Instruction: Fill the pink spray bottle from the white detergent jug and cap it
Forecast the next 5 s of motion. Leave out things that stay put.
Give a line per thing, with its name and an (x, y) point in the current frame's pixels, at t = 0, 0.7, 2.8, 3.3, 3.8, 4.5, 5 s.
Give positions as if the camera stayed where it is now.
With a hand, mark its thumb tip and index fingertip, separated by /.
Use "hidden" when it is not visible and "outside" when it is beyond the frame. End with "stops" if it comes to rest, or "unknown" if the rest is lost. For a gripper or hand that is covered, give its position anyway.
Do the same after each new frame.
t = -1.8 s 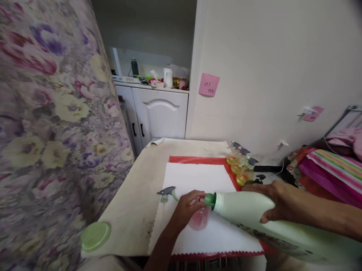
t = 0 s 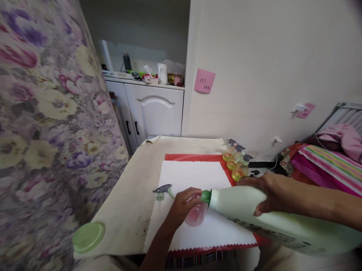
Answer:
right hand: (263, 211)/(238, 187) (263, 209)/(240, 190) (262, 209)/(244, 193) unknown

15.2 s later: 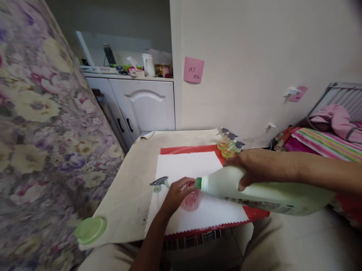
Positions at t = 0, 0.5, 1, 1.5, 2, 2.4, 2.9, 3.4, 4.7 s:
white detergent jug: (260, 190) (260, 191) (260, 191) (260, 190) (260, 190) (261, 190) (261, 191) (263, 203) (202, 157)
left hand: (195, 187)/(198, 184) (195, 188)/(197, 184) (195, 188)/(198, 185) (195, 188)/(198, 184) (195, 188)/(197, 184) (195, 187)/(197, 184) (195, 187)/(197, 184) (195, 187)/(197, 183) (187, 193)/(181, 182)
right hand: (244, 189)/(229, 175) (245, 189)/(229, 176) (243, 189)/(229, 176) (244, 188)/(228, 175) (243, 189)/(230, 176) (242, 188)/(230, 175) (243, 187)/(230, 175) (245, 196)/(234, 182) (208, 160)/(213, 148)

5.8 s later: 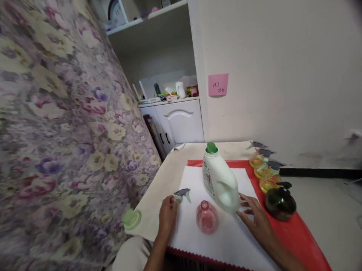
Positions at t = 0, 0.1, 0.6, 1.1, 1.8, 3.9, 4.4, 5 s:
grey and green spray trigger head: (182, 194) (182, 194) (182, 194) (182, 194) (182, 194) (173, 186) (191, 181) (204, 200)
left hand: (177, 200)/(175, 196) (179, 199)/(177, 195) (183, 199)/(181, 200) (133, 215)/(129, 208) (134, 217)/(130, 211) (178, 189)/(174, 182) (194, 183)/(190, 177) (207, 205)/(202, 196)
right hand: (240, 210)/(240, 194) (240, 210)/(239, 194) (243, 210)/(244, 198) (242, 213)/(245, 202) (240, 208)/(241, 197) unknown

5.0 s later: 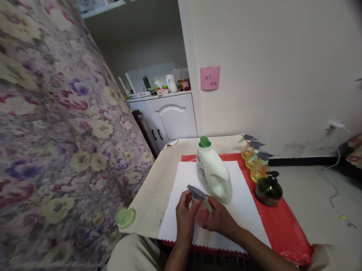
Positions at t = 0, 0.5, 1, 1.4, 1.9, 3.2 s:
pink spray bottle: (203, 215) (213, 226) (214, 228) (214, 228) (215, 230) (215, 234)
left hand: (201, 199)/(195, 191) (205, 204)/(203, 194) (204, 205)/(202, 194) (203, 205)/(202, 194) (201, 202)/(203, 194) (200, 202)/(199, 195)
right hand: (205, 226)/(203, 196) (214, 239)/(210, 206) (217, 243)/(211, 208) (217, 245)/(210, 209) (220, 252)/(209, 212) (223, 251)/(212, 218)

